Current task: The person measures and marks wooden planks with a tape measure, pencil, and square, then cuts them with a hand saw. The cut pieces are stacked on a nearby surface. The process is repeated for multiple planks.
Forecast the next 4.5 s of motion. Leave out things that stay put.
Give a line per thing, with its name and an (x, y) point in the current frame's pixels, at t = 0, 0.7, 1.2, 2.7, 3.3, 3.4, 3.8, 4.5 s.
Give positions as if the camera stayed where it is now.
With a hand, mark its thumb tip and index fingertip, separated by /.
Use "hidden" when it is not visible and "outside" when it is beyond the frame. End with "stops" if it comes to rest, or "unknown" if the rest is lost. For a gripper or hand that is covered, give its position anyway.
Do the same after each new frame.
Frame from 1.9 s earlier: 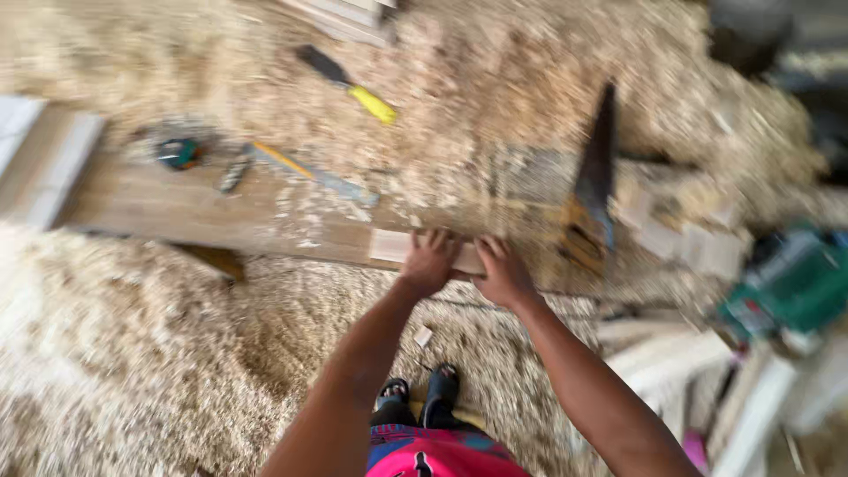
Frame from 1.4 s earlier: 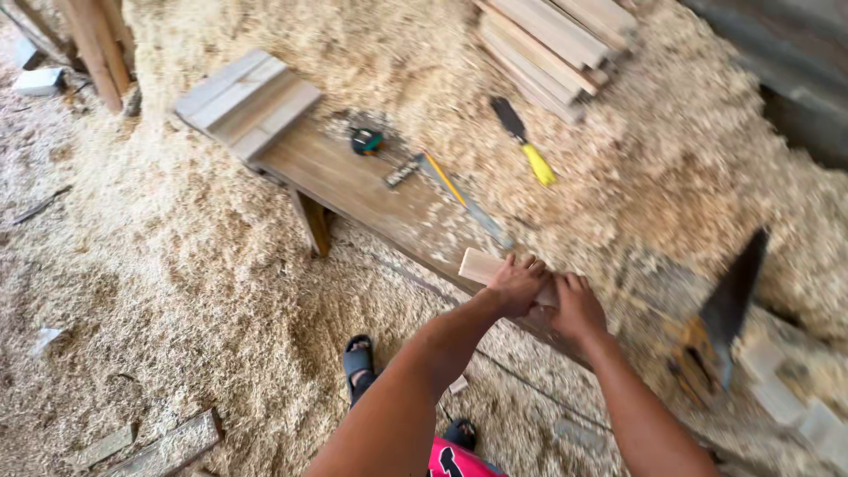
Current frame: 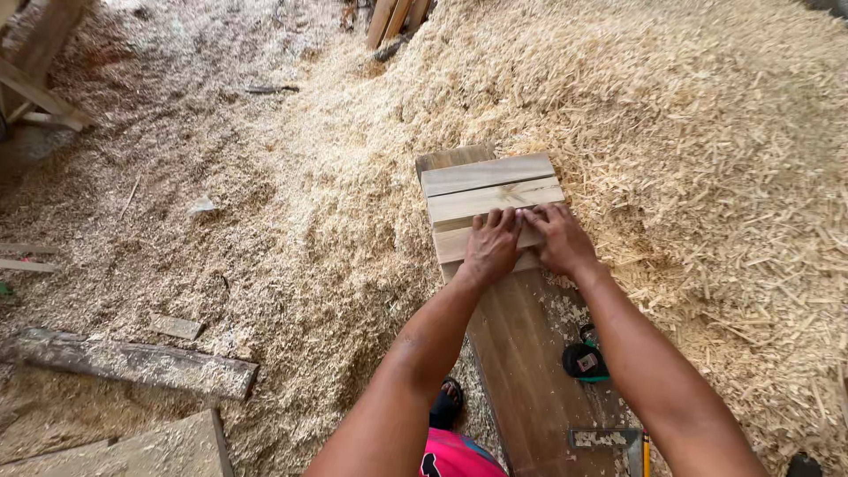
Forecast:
short wooden plank: (493, 238) (500, 231) (503, 234) (527, 216) stops
left hand: (528, 251)/(522, 207) (530, 246)/(529, 206) (533, 247)/(535, 206) outside outside outside outside outside
right hand: (534, 245)/(524, 214) (537, 245)/(575, 199) (538, 244)/(577, 198) outside outside outside outside outside

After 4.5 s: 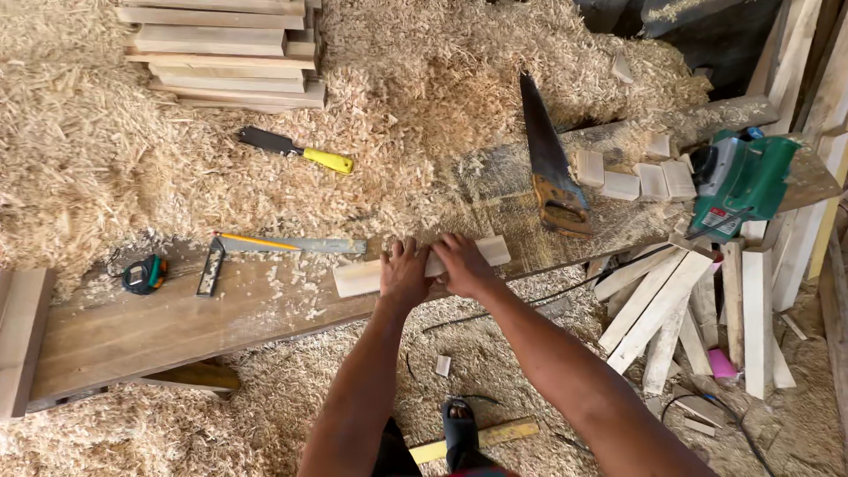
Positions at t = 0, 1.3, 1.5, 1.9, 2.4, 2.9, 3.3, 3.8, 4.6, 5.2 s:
green and black tape measure: (143, 274) (156, 265) (161, 264) (219, 253) (351, 279) (327, 285) (329, 281) (334, 286) (332, 287) (318, 291)
yellow pencil: (258, 241) (258, 241) (258, 241) (258, 241) (258, 241) (258, 241) (258, 241) (258, 241) (372, 207) (439, 282)
left hand: (435, 284)/(429, 244) (200, 277)/(182, 253) (205, 275)/(189, 252) (249, 248)/(247, 241) (374, 272)/(358, 276) (352, 280)/(335, 283) (346, 283)/(336, 281) (353, 286)/(349, 284) (353, 288)/(351, 288) (340, 293)/(342, 292)
right hand: (443, 280)/(432, 242) (194, 269)/(186, 253) (193, 266)/(183, 250) (235, 238)/(232, 233) (411, 244)/(409, 242) (502, 232)/(502, 232) (510, 238)/(513, 234) (333, 235)/(331, 234) (381, 237)/(386, 237) (403, 283)/(408, 281)

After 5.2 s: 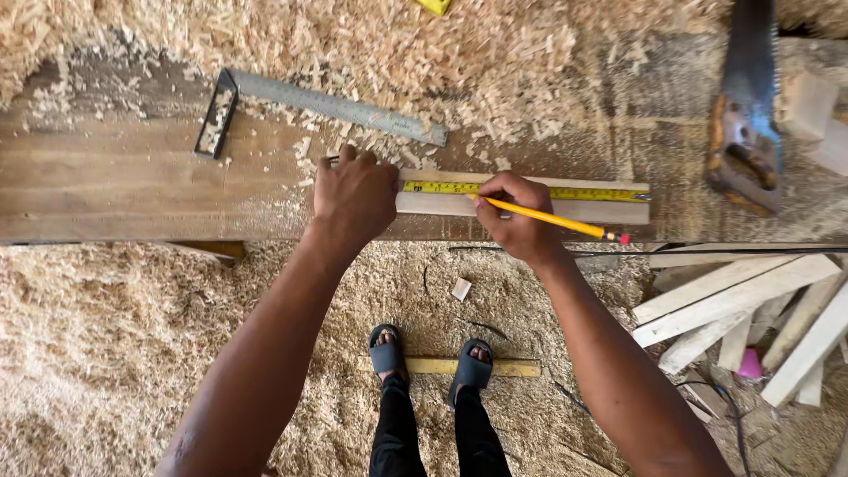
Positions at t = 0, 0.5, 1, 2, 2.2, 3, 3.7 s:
green and black tape measure: (366, 183) (366, 185) (367, 185) (366, 184) (367, 184) (366, 178) (429, 109)
yellow pencil: (546, 217) (533, 233) (532, 230) (535, 225) (533, 224) (643, 209) (517, 119)
left hand: (389, 190)/(390, 189) (393, 196)/(392, 193) (396, 195)/(393, 190) (397, 193)/(393, 187) (396, 191)/(393, 187) (389, 184)/(382, 154) (455, 135)/(436, 99)
right hand: (478, 199)/(485, 199) (473, 202)/(482, 202) (474, 202)/(481, 201) (472, 201)/(476, 203) (471, 201)/(476, 203) (623, 181)/(629, 181) (465, 90)/(469, 77)

